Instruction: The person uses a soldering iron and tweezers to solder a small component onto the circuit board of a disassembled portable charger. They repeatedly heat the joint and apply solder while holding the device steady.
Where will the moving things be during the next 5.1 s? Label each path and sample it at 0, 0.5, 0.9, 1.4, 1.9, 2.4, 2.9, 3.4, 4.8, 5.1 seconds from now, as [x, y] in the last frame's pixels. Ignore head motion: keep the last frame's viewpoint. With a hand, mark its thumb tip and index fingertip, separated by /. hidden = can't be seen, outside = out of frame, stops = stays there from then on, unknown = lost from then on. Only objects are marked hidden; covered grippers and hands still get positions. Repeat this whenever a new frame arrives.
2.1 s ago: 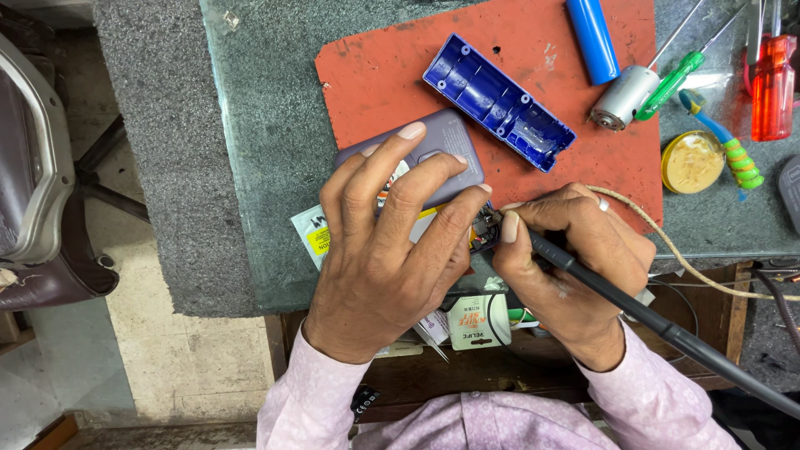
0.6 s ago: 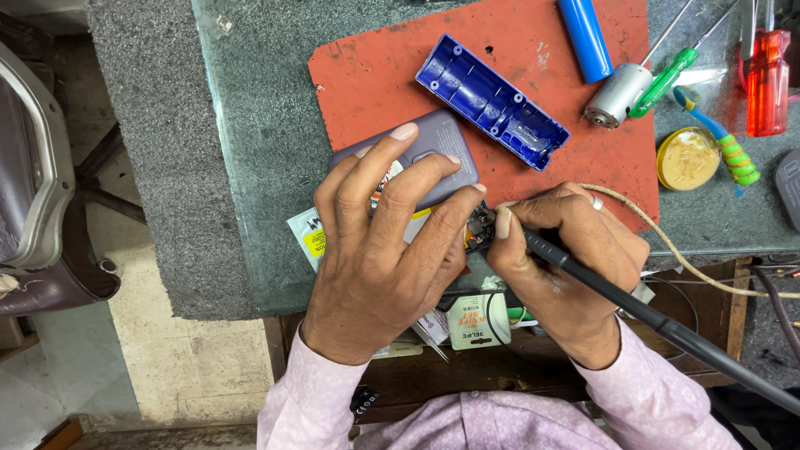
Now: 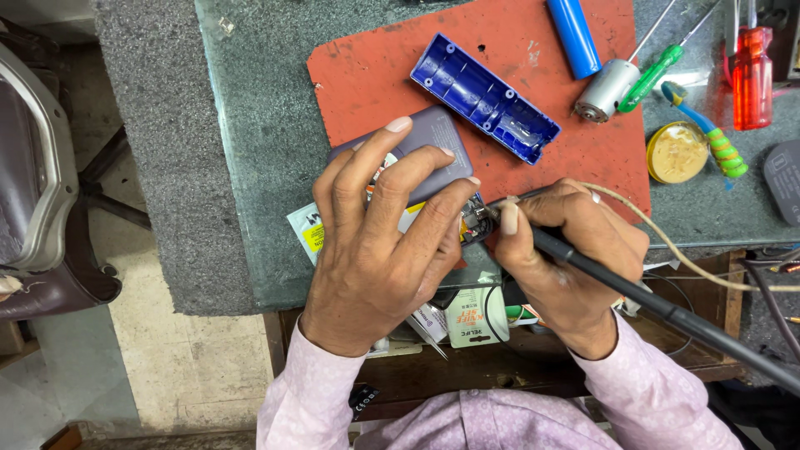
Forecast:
black soldering iron: [640, 296] [629, 296] [629, 297] [628, 298] [626, 296] [687, 317] [794, 262] outside [692, 299] [676, 305]
right hand: [500, 201]/[528, 214] [492, 202]/[522, 213] [493, 202]/[521, 215] [496, 201]/[522, 216] [493, 199]/[522, 212] [578, 216]/[591, 216] [728, 193]/[741, 183] [723, 163]/[733, 166] [680, 240]/[682, 216] [665, 241]/[662, 220]

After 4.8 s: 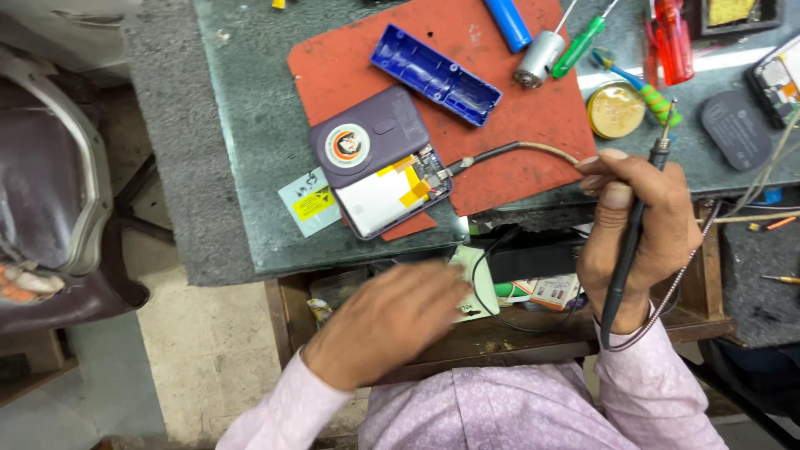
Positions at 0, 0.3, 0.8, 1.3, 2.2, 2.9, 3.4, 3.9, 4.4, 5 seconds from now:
black soldering iron: [631, 231] [619, 239] [613, 241] [614, 244] [611, 245] [605, 251] [606, 247] [605, 244] [601, 274] [584, 225]
left hand: [451, 321]/[455, 282] [401, 271]/[405, 203] [410, 292]/[408, 209] [385, 283]/[379, 232] [392, 281]/[393, 217] [395, 280]/[390, 202] [394, 274]/[390, 206] [396, 273]/[385, 201] [428, 321]/[442, 280] [423, 181]/[416, 149]
right hand: [612, 178]/[616, 159] [600, 181]/[601, 165] [591, 184]/[594, 167] [589, 190]/[591, 172] [581, 193]/[585, 176] [573, 192]/[579, 175] [579, 190]/[576, 171] [581, 190]/[580, 171] [550, 202]/[550, 173] [478, 176]/[477, 163]

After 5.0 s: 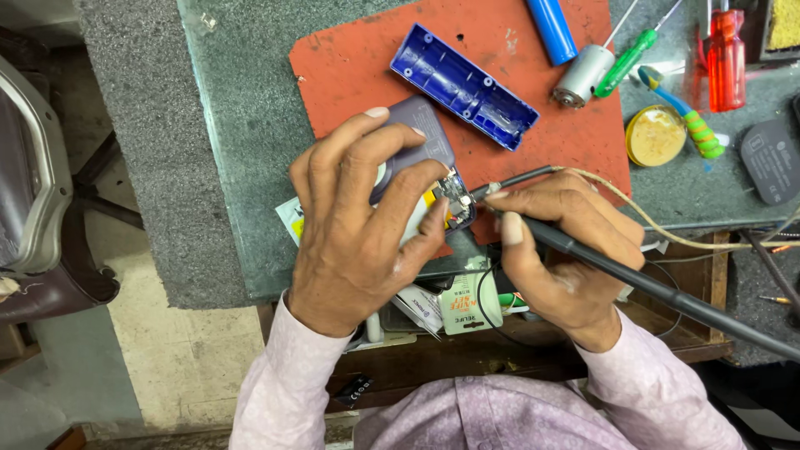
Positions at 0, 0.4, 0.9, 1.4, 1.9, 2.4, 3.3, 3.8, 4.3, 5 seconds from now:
black soldering iron: [625, 275] [616, 267] [614, 286] [618, 267] [593, 265] [587, 267] [582, 271] [580, 274] [581, 275] hidden
right hand: [505, 206]/[506, 192] [494, 201]/[516, 196] [508, 210]/[516, 201] [494, 219]/[513, 200] [487, 201]/[506, 192] [480, 204]/[500, 193] [476, 208]/[499, 194] [476, 206]/[499, 198] [476, 208]/[498, 200] [759, 427]/[716, 411]

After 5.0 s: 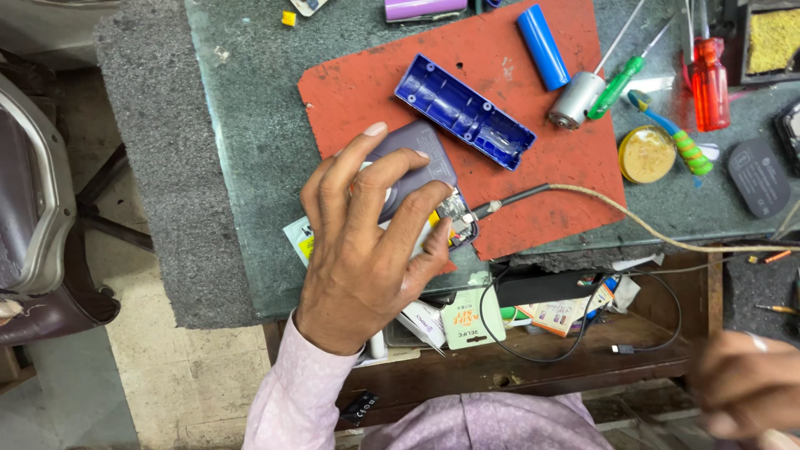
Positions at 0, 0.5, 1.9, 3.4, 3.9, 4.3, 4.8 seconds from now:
left hand: [448, 224]/[444, 195] [440, 225]/[440, 196] outside outside [570, 392]/[566, 369] [464, 351]/[461, 333] [428, 297]/[418, 290]
right hand: [762, 437]/[720, 421] outside outside outside unknown

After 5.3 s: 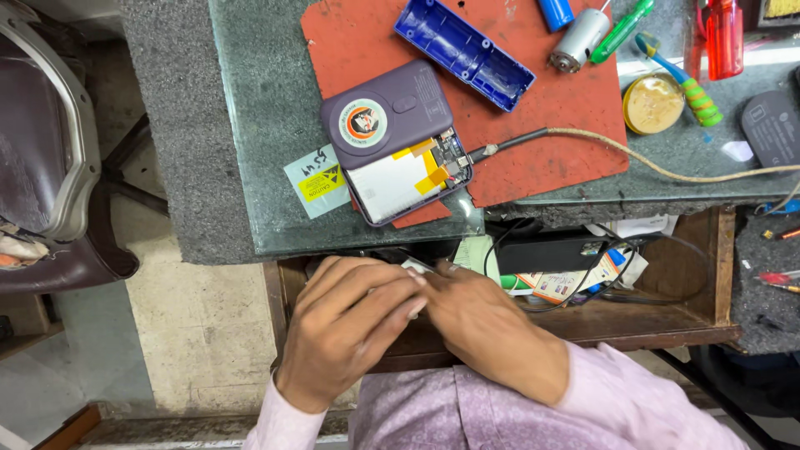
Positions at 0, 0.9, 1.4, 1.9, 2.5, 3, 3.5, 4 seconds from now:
long metal tweezers: hidden [627, 315] [567, 215] [555, 220] [551, 220] [545, 220] [562, 212] [550, 217]
left hand: [415, 300]/[408, 279] [466, 321]/[471, 330] [461, 203]/[440, 115] [462, 208]/[441, 125] [464, 206]/[448, 130] stops
right hand: [446, 316]/[420, 284] [565, 325]/[563, 305] [503, 189]/[530, 174] [482, 196]/[506, 166] [472, 204]/[496, 167] [472, 203]/[494, 166] [489, 176]/[521, 164] [476, 179]/[505, 172]

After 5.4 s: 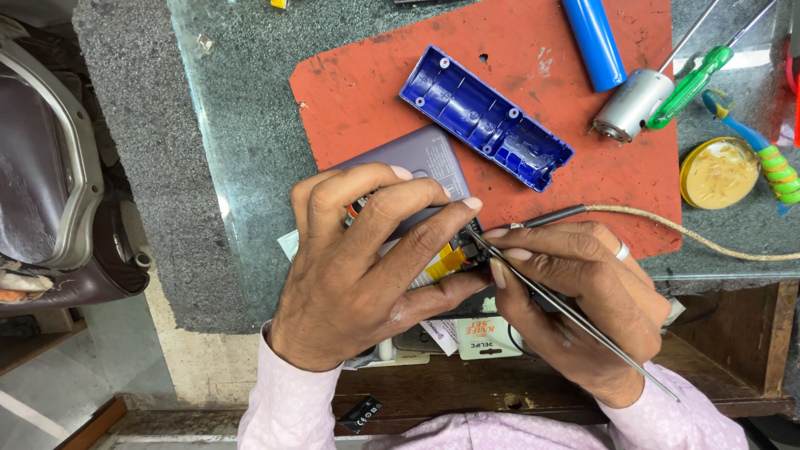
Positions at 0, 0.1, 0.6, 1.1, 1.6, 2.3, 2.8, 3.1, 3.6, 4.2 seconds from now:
long metal tweezers: [575, 315] [574, 315] [608, 318] [610, 324] [651, 257] [636, 252] [640, 251] [641, 254] [639, 288] [652, 272]
left hand: [482, 284]/[472, 207] [483, 285]/[471, 208] [485, 287]/[472, 206] [455, 273]/[458, 263] [491, 288]/[470, 217] [498, 279]/[469, 216] [498, 279]/[470, 216] [495, 278]/[467, 219] [473, 287]/[454, 255] [431, 244]/[426, 235]
right hand: [490, 256]/[520, 252] [491, 256]/[520, 251] [510, 260]/[551, 256] [518, 284]/[552, 275] [544, 247]/[561, 238] [525, 236]/[535, 231] [524, 237]/[532, 233] [526, 236]/[531, 234] [515, 265]/[536, 252] [541, 249]/[557, 244]

